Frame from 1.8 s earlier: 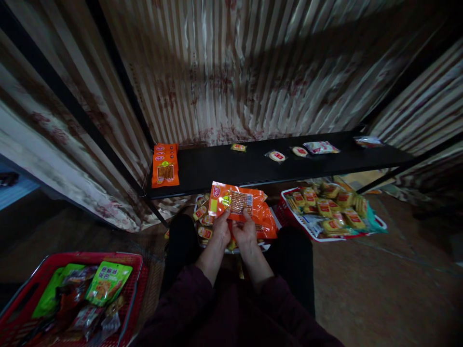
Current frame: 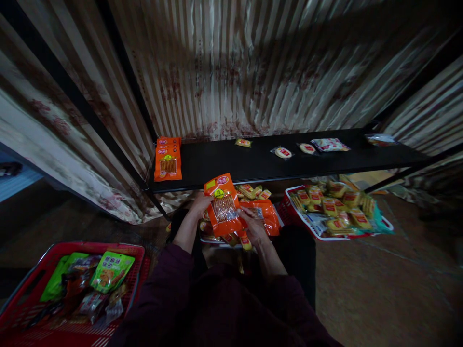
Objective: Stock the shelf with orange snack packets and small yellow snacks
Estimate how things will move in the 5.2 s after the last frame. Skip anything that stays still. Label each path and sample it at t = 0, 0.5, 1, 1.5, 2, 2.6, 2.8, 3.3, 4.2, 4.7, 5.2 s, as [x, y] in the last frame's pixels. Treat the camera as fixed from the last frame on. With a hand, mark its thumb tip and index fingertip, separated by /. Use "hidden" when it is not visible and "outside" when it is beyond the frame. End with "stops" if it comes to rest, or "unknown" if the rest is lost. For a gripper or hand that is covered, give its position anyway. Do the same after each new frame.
orange snack packet: [224, 206] [226, 212] [225, 208] [224, 205] [223, 203] [219, 191] [216, 192] [211, 193] [214, 200] stops
left hand: [218, 198]/[217, 196] [220, 204]/[221, 200] [217, 197]/[216, 194] [215, 202]/[214, 189] [218, 203]/[220, 192] [218, 197]/[216, 187] [216, 195]/[216, 188] [210, 196]/[213, 197] [204, 198]/[207, 199] [212, 205]/[210, 200] [211, 205]/[208, 201]
right hand: [237, 211]/[240, 207] [236, 209]/[237, 207] [236, 206]/[238, 204] [235, 202]/[236, 199] [232, 197]/[232, 194] [227, 192]/[223, 193] [222, 195]/[218, 194] [215, 200]/[211, 198] [225, 202]/[226, 198] [228, 200]/[229, 200] [227, 199]/[227, 199]

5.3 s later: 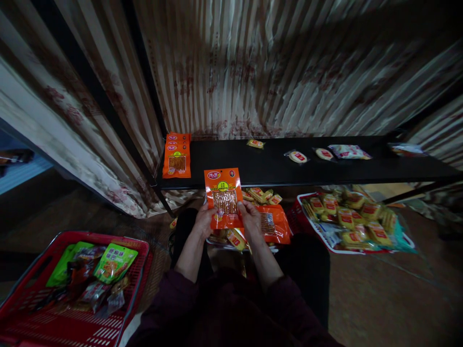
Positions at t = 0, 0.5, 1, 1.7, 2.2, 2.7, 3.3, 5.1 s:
orange snack packet: [224, 199] [215, 195] [205, 193] [197, 188] [193, 184] [188, 180] [184, 175] [178, 162]
left hand: [222, 208]/[218, 203] [207, 194]/[207, 196] [199, 192]/[200, 193] [190, 194]/[189, 189] [185, 189]/[185, 185] unknown
right hand: [239, 202]/[238, 203] [228, 199]/[227, 202] unknown

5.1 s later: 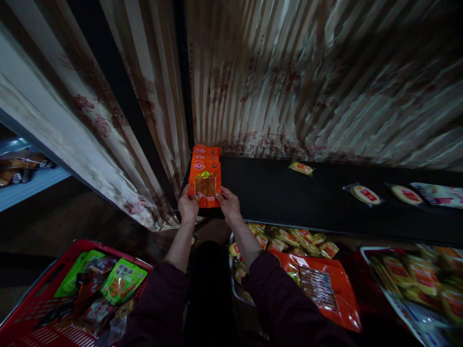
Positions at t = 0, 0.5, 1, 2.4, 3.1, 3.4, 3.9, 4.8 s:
left hand: [191, 196]/[190, 184] [191, 198]/[191, 186] [190, 198]/[193, 187] [201, 198]/[197, 188] [201, 197]/[198, 188] [201, 197]/[198, 188] [201, 197]/[197, 187] [237, 225]/[245, 218]
right hand: [216, 194]/[215, 186] [215, 195]/[214, 187] [215, 197]/[215, 188] [211, 200]/[209, 191] [210, 199]/[207, 191] [210, 199]/[207, 190] [210, 199]/[208, 192] [251, 232]/[243, 221]

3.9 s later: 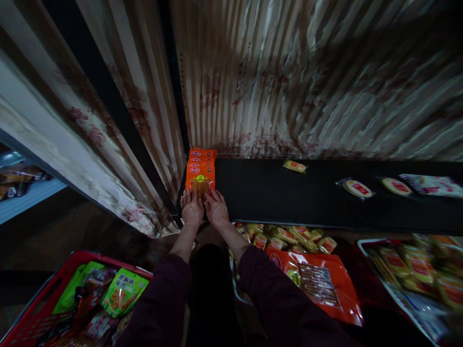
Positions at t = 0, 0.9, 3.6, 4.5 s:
orange snack packet: [316, 284] [316, 284] [304, 268] [304, 281]
left hand: [198, 200]/[194, 191] [235, 225]/[242, 218] [287, 256]/[290, 257] [290, 263]/[287, 258]
right hand: [207, 202]/[205, 194] [248, 232]/[240, 221] [321, 297]/[316, 282] unknown

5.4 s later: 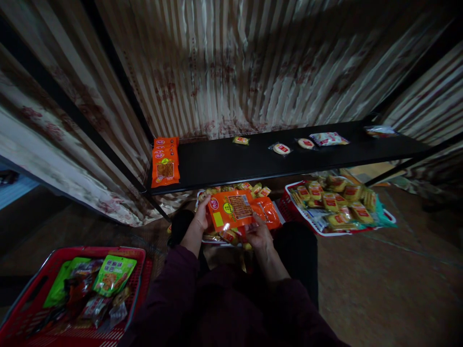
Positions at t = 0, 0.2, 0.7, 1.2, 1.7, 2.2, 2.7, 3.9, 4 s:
orange snack packet: [232, 209] [232, 205] [233, 199] [228, 199] [221, 203] [222, 209] [223, 208] [229, 203] [228, 200]
left hand: [212, 195]/[219, 199] [209, 196]/[222, 197] [201, 200]/[219, 198] [220, 206]/[220, 202] [211, 201]/[210, 198] [212, 202]/[211, 200] [214, 205]/[213, 202] [224, 209]/[222, 199] [230, 209]/[226, 200]
right hand: [251, 214]/[255, 216] [250, 213]/[254, 215] [248, 213]/[251, 214] [238, 214]/[243, 213] [243, 210]/[247, 211] [237, 211]/[240, 209] [236, 212]/[237, 209] [239, 209]/[240, 206] [239, 208]/[240, 205]

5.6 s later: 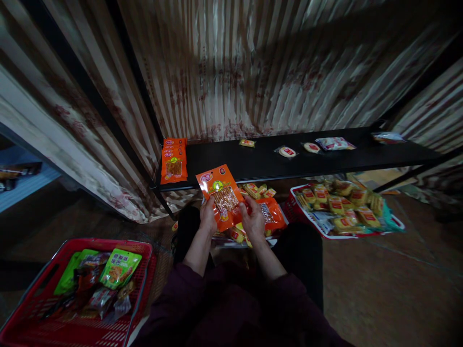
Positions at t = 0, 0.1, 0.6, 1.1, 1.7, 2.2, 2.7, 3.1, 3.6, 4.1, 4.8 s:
orange snack packet: [223, 198] [223, 198] [223, 201] [227, 198] [221, 196] [215, 192] [211, 188] [209, 186] [202, 181] [193, 178] [182, 172]
right hand: [241, 203]/[243, 196] [242, 203]/[243, 198] [239, 206]/[238, 205] [241, 206]/[241, 205] [234, 202]/[235, 201] [228, 198]/[229, 198] [224, 194]/[224, 194] [221, 193]/[222, 191] [212, 190]/[213, 187] [204, 186]/[205, 182] [193, 178]/[193, 176]

